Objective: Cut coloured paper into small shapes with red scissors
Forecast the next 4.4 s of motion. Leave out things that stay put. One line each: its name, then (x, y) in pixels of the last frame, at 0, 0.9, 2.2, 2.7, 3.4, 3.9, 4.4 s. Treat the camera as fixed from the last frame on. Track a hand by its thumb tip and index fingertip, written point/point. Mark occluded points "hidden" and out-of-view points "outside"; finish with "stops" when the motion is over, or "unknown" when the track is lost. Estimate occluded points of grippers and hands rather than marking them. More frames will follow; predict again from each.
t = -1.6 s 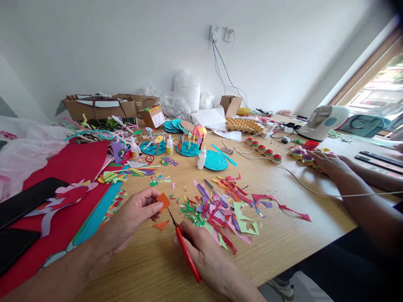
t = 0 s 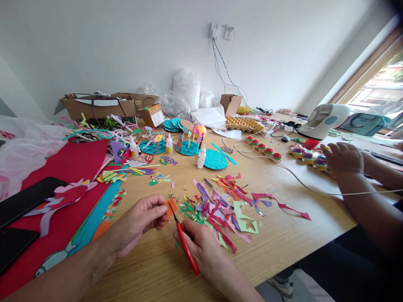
red-handled scissors: (184, 240) (196, 229) (185, 209) (179, 218) (177, 251) (174, 253) (179, 252)
small orange paper piece: (171, 207) (152, 211) (165, 217) (160, 218) (157, 216) (155, 220) (148, 227)
left hand: (171, 206)/(167, 215) (157, 209)/(153, 215) (168, 221)/(165, 226) (157, 220)/(153, 227) (158, 214)/(156, 221) (156, 220)/(154, 227) (154, 222)/(148, 230)
right hand: (176, 230)/(184, 247) (189, 220)/(195, 236) (171, 219)/(177, 210) (166, 226)/(176, 225) (171, 242)/(179, 255) (168, 244)/(177, 261) (171, 246)/(179, 255)

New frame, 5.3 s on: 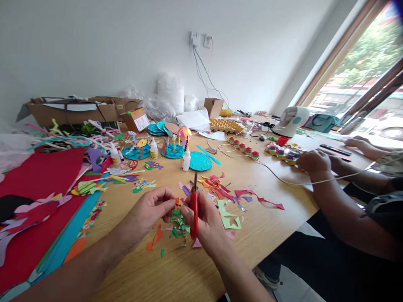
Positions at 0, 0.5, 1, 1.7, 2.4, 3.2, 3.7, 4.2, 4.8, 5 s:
red-handled scissors: (195, 207) (206, 230) (206, 230) (209, 231) (210, 232) (210, 232) (211, 231) (205, 199) (206, 222) (204, 226)
small orange paper piece: (178, 202) (192, 194) (193, 197) (195, 196) (198, 197) (197, 196) (195, 195) (195, 201) (193, 191) (195, 190)
left hand: (182, 201)/(178, 208) (195, 193)/(193, 198) (198, 198)/(195, 202) (200, 197)/(198, 202) (202, 200)/(199, 203) (200, 197)/(196, 201) (200, 196)/(195, 200) (201, 204)/(198, 210) (196, 190)/(195, 195) (197, 189)/(197, 194)
right hand: (179, 210)/(187, 210) (196, 218)/(204, 229) (197, 218)/(204, 231) (201, 221)/(210, 234) (200, 218)/(206, 231) (200, 221)/(210, 236) (199, 219)/(207, 232) (197, 205)/(199, 200) (198, 213)/(203, 220) (197, 216)/(202, 226)

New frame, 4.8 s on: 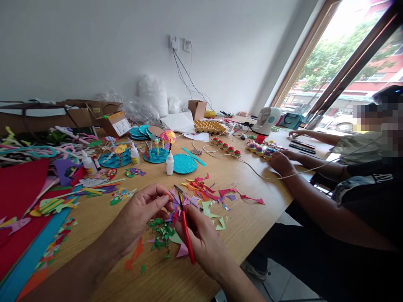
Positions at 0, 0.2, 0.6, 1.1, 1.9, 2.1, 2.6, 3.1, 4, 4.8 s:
red-handled scissors: (186, 229) (184, 233) (183, 234) (184, 235) (183, 205) (183, 205) (191, 199) (181, 234) stops
small orange paper piece: (171, 198) (171, 197) (173, 199) (172, 201) (173, 210) (173, 210) (173, 205) (170, 201) stops
left hand: (173, 197)/(173, 202) (174, 196)/(174, 201) (175, 197)/(176, 204) (175, 200)/(175, 206) (176, 212)/(176, 221) (175, 213)/(176, 222) (178, 205)/(174, 214) (173, 199)/(171, 208) (173, 202)/(170, 210) (172, 203)/(170, 211)
right hand: (177, 221)/(183, 228) (177, 223)/(182, 233) (176, 221)/(182, 233) (178, 226)/(188, 238) (175, 212)/(179, 206) (174, 210)/(179, 205) (173, 203)/(181, 201) (174, 224)/(180, 233) (177, 226)/(187, 238) (174, 224)/(181, 235)

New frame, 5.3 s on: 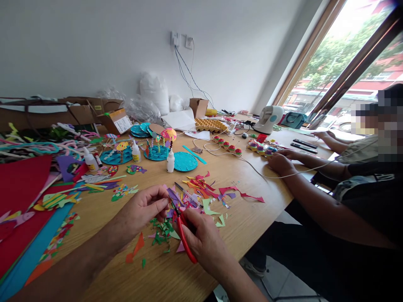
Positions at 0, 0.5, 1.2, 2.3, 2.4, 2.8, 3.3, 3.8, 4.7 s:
red-handled scissors: (183, 232) (189, 216) (185, 197) (179, 233) (180, 233) (180, 233) stops
left hand: (173, 200)/(169, 207) (173, 202)/(169, 207) (168, 204)/(172, 214) (171, 199)/(169, 211) (172, 199)/(169, 211) (171, 202)/(167, 213) (167, 200)/(166, 212) (169, 203)/(166, 215) (169, 208)/(164, 216)
right hand: (177, 224)/(189, 233) (173, 218)/(183, 218) (169, 206)/(177, 200) (175, 222)/(181, 233) (175, 222)/(182, 233) (177, 224)/(186, 234) (177, 224)/(187, 235) (175, 223)/(184, 233) (178, 228)/(190, 238)

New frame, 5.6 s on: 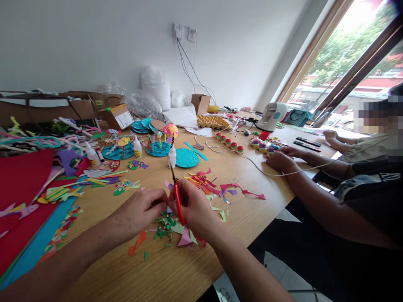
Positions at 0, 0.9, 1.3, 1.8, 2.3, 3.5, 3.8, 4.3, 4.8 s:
red-handled scissors: (177, 195) (183, 228) (182, 229) (187, 228) (197, 222) (199, 221) (200, 222) (198, 222) (194, 227)
left hand: (168, 204)/(167, 212) (169, 198)/(167, 210) (170, 197)/(167, 210) (168, 200)/(163, 211) (80, 209)/(67, 220) (122, 193)/(125, 188) (123, 189)/(125, 185) (133, 223)/(138, 223) (131, 220)/(131, 224)
right hand: (169, 202)/(174, 199) (174, 221)/(183, 230) (175, 221)/(184, 231) (175, 218)/(186, 231) (185, 214)/(191, 230) (188, 215)/(191, 229) (187, 215)/(192, 229) (187, 215)/(193, 230) (183, 219)/(189, 232)

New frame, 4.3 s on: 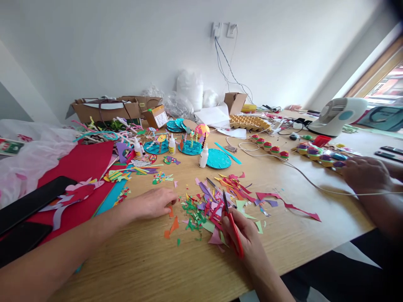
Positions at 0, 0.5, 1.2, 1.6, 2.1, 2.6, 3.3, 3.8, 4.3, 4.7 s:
red-handled scissors: (233, 226) (228, 229) (228, 230) (227, 232) (220, 221) (204, 218) (213, 211) (216, 215) (215, 232) (214, 232)
small orange paper scrap: (167, 234) (167, 234) hidden hidden (178, 219) (193, 217) (197, 207) (199, 199) (209, 194) (213, 196)
left hand: (168, 211)/(172, 212) (167, 208)/(167, 211) (165, 231)/(167, 238) (167, 229)/(169, 238) (176, 219)/(176, 222) (192, 220)/(188, 220) (192, 207)/(195, 203) (201, 202)/(199, 210) (211, 194)/(206, 204) (215, 197)/(211, 205)
right hand: (221, 216)/(227, 232) (217, 219)/(222, 233) (217, 221)/(224, 236) (214, 223)/(225, 237) (201, 227)/(209, 224) (195, 221)/(197, 217) (200, 218)/(204, 212) (201, 212)/(208, 213) (210, 221)/(217, 231) (212, 223)/(221, 233)

